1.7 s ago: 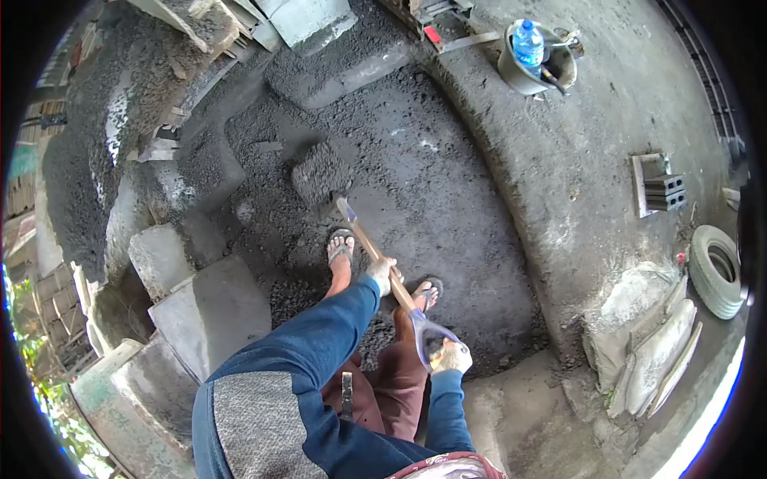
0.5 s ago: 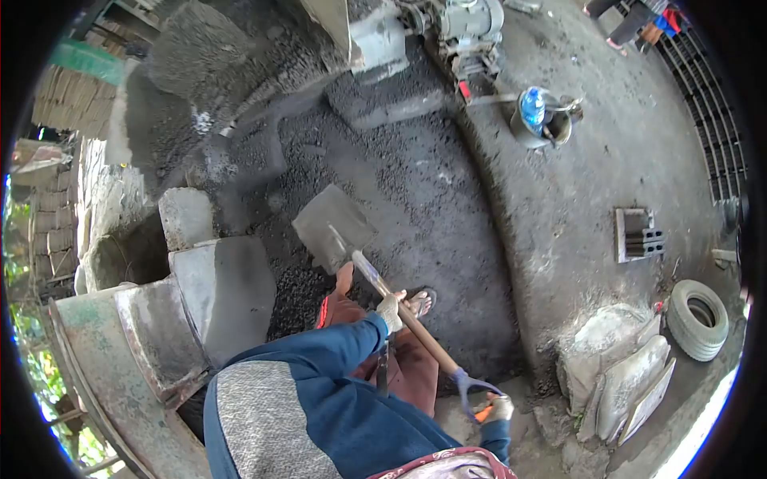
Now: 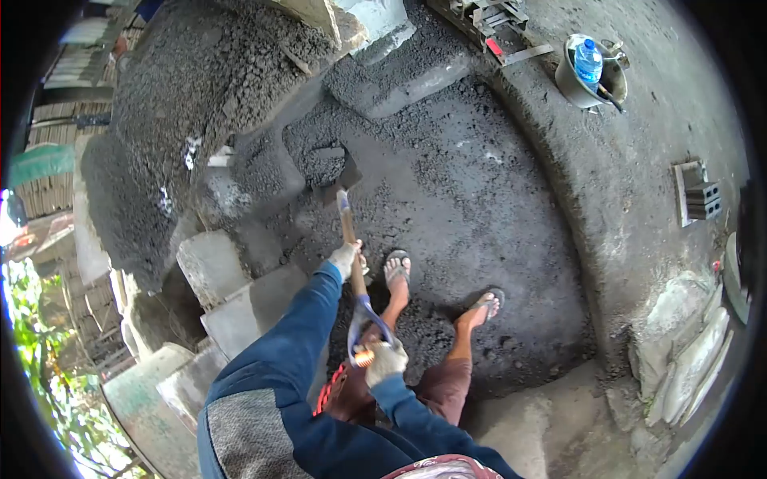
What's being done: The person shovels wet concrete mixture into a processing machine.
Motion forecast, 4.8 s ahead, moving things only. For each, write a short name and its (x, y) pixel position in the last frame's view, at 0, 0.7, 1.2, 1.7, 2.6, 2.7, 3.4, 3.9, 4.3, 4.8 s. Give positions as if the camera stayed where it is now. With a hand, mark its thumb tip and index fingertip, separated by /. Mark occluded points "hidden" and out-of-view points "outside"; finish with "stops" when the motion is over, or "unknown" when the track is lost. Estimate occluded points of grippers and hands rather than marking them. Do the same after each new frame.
shovel with wooden shaft and blue D-grip: (351, 239) (387, 237) (481, 343) (470, 332) (425, 219) (430, 201) (462, 202) (541, 423) (493, 345) (398, 379)
small flat gray strip: (328, 152) (360, 147) (434, 232) (176, 45) (238, 60) (239, 61) hidden hidden hidden hidden
left hand: (359, 243)/(359, 251) (390, 248)/(398, 260) (502, 346)/(500, 347) (530, 401)/(530, 400) (127, 103)/(110, 95) (126, 101)/(113, 96) (622, 405)/(622, 405) (543, 432)/(546, 417) (510, 424)/(512, 418) (476, 437)/(479, 437)
right hand: (373, 341)/(382, 333) (442, 327)/(441, 321) (559, 426)/(561, 424) (616, 383)/(613, 385) (543, 257)/(566, 203) (552, 229)/(575, 181) (431, 75)/(424, 41) (508, 427)/(505, 426) (471, 297)/(479, 295) (411, 351)/(412, 353)

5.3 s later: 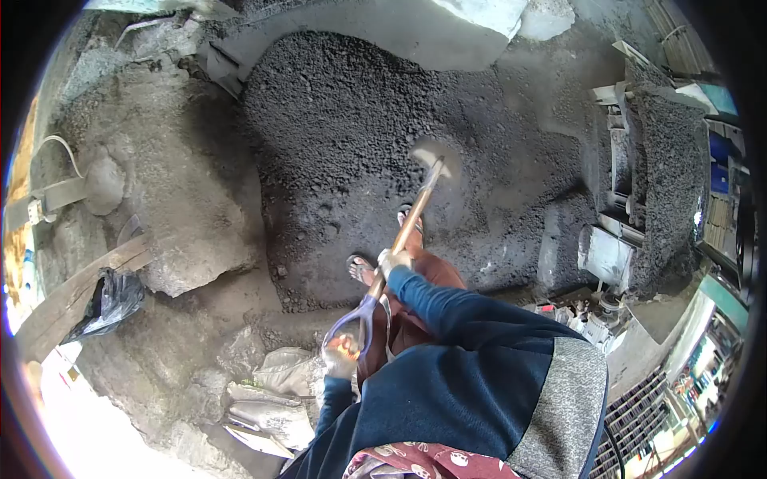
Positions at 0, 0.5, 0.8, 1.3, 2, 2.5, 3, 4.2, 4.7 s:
shovel with wooden shaft and blue D-grip: (403, 237) (381, 238) (333, 277) (326, 267) (262, 285) (284, 304) (259, 362) (310, 323) (289, 343)
left hand: (342, 334)/(343, 340) (327, 310)/(326, 315) (285, 353)/(288, 357) (283, 335)/(282, 338) (282, 363)/(282, 364) (278, 381)/(280, 381) (259, 427)/(261, 428) (272, 395)/(273, 394) (259, 397)/(260, 396)
right hand: (385, 248)/(385, 255) (373, 235)/(374, 237) (331, 277)/(330, 278) (328, 258)/(328, 264) (271, 295)/(280, 293) (295, 306)/(302, 308) (268, 368)/(271, 367) (312, 315)/(313, 315) (290, 337)/(296, 336)

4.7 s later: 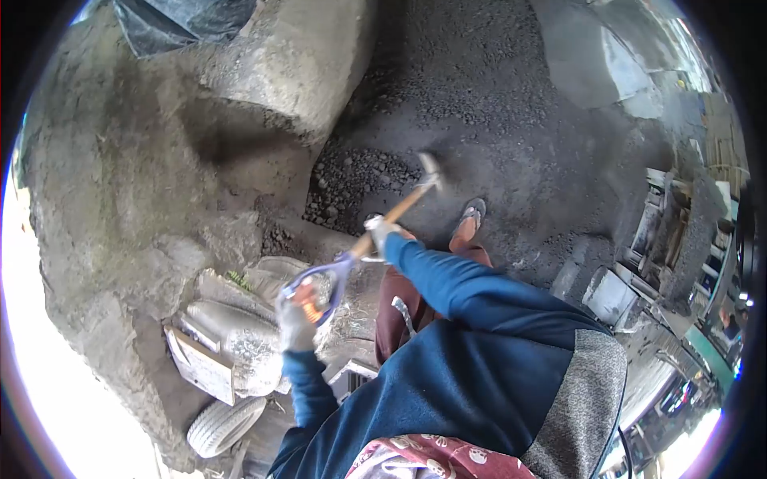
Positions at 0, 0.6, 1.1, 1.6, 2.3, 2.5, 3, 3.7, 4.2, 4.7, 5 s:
shovel with wooden shaft and blue D-grip: (386, 222) (379, 193) (346, 224) (507, 153) (376, 150) (371, 115) (499, 109) (730, 157) (455, 94) (452, 64) (491, 107)
left hand: (306, 284)/(306, 284) (320, 291)/(322, 296) (311, 325)/(317, 320) (520, 244)/(495, 223) (281, 231)/(302, 243) (291, 142)/(310, 155) (386, 113)/(403, 136) (709, 126)/(704, 107) (331, 152)/(352, 158) (370, 64)/(377, 79) (382, 112)/(392, 134)
right hand: (367, 223)/(368, 228) (363, 193)/(366, 194) (326, 234)/(330, 239) (483, 128)/(485, 128) (368, 142)/(367, 145) (361, 114)/(360, 118) (501, 101)/(503, 105) (733, 175)/(731, 167) (455, 83)/(456, 83) (450, 62)/(450, 63) (493, 99)/(495, 101)

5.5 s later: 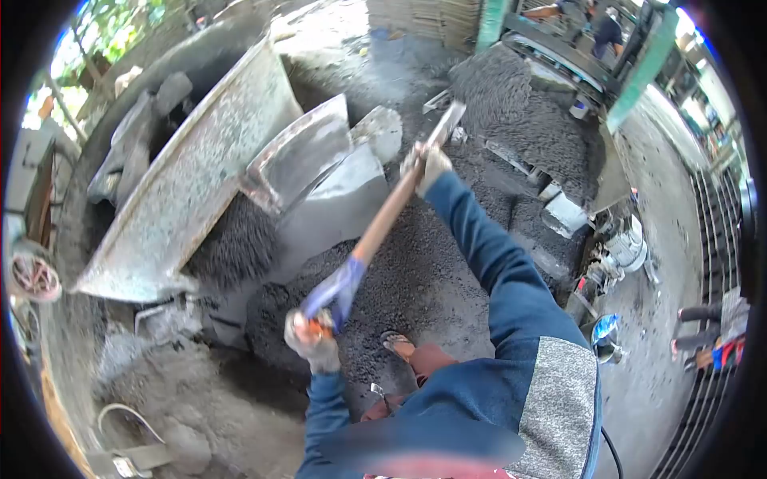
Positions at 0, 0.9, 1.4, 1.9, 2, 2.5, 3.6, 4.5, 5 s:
shovel with wooden shaft and blue D-grip: (401, 194) (377, 336) (372, 450) (388, 345) (400, 324) (374, 354) (457, 325) (452, 405) (463, 305)
left hand: (303, 317)/(318, 319) (328, 437)/(343, 435) outside (356, 438)/(367, 437) (355, 414)/(365, 414) outside/(313, 471) (378, 419)/(376, 422) (450, 476)/(457, 474) (450, 471)/(456, 469)
right hand: (418, 149)/(420, 154) (373, 304)/(376, 307) (362, 447)/(363, 447) (381, 329)/(382, 326) (399, 294)/(399, 292) (375, 332)/(377, 332) (453, 326)/(457, 331) (464, 389)/(468, 395) (454, 308)/(456, 308)

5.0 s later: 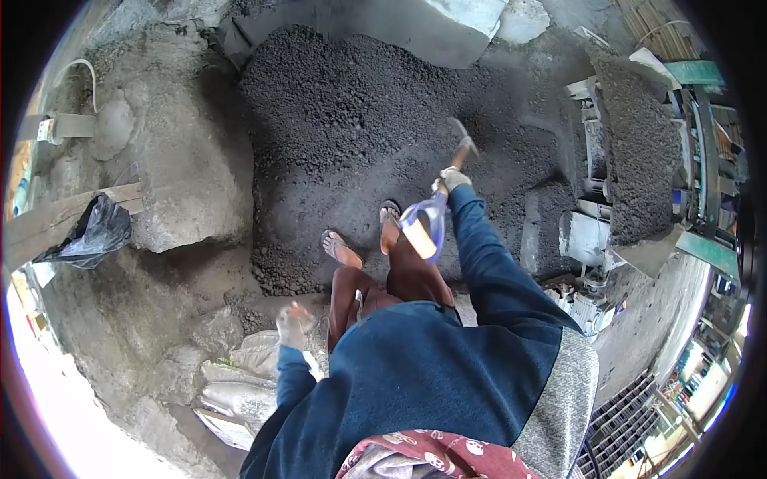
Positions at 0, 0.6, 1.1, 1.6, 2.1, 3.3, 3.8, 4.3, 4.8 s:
shovel with wooden shaft and blue D-grip: (449, 177) (393, 183) (334, 229) (312, 231) (253, 273) (241, 321) (271, 289) (290, 220) (255, 191)
left hand: (292, 306)/(298, 309) (305, 301)/(313, 300) (315, 311)/(315, 302) (269, 280)/(270, 281) (231, 347)/(235, 351) (228, 389)/(233, 384) (247, 288)/(251, 287) (290, 212)/(291, 214) (261, 190)/(262, 190)
right hand: (440, 171)/(441, 173) (384, 186)/(386, 188) (335, 227)/(336, 226) (319, 218)/(318, 225) (262, 271)/(264, 273) (254, 316)/(260, 316) (223, 337)/(227, 326) (337, 148)/(334, 138) (237, 118)/(236, 118)

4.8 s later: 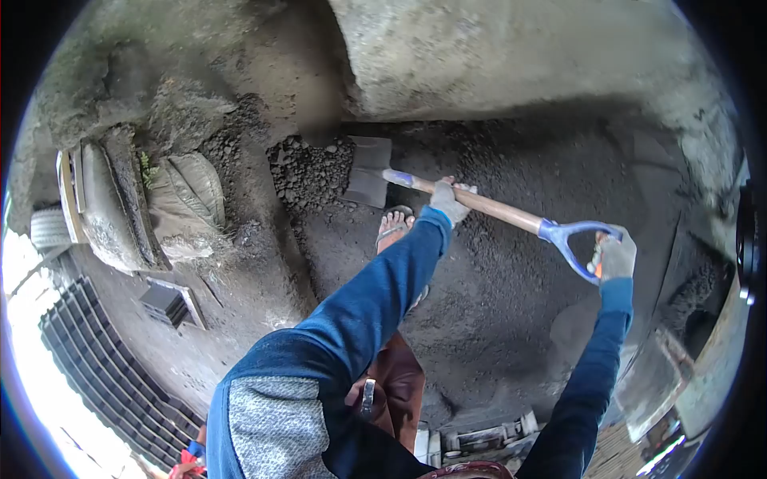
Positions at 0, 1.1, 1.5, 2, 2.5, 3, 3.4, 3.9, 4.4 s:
shovel with wooden shaft and blue D-grip: (461, 198) (431, 356) (211, 362) (399, 365) (497, 280) (388, 228) (434, 299) (127, 470) (448, 346)
left hand: (449, 178)/(451, 182) (439, 334)/(442, 339) (183, 460)/(218, 461) (396, 340)/(406, 343) (502, 255)/(501, 257) (383, 213)/(387, 211) (436, 282)/(449, 273) (101, 469)/(118, 459) (450, 303)/(448, 309)
right hand: (601, 239)/(600, 232) (543, 393)/(543, 392) (540, 376)/(534, 379) (549, 378)/(549, 374) (607, 339)/(609, 332) (507, 232)/(506, 226) (573, 329)/(573, 324) (519, 455)/(519, 461) (574, 391)/(576, 384)

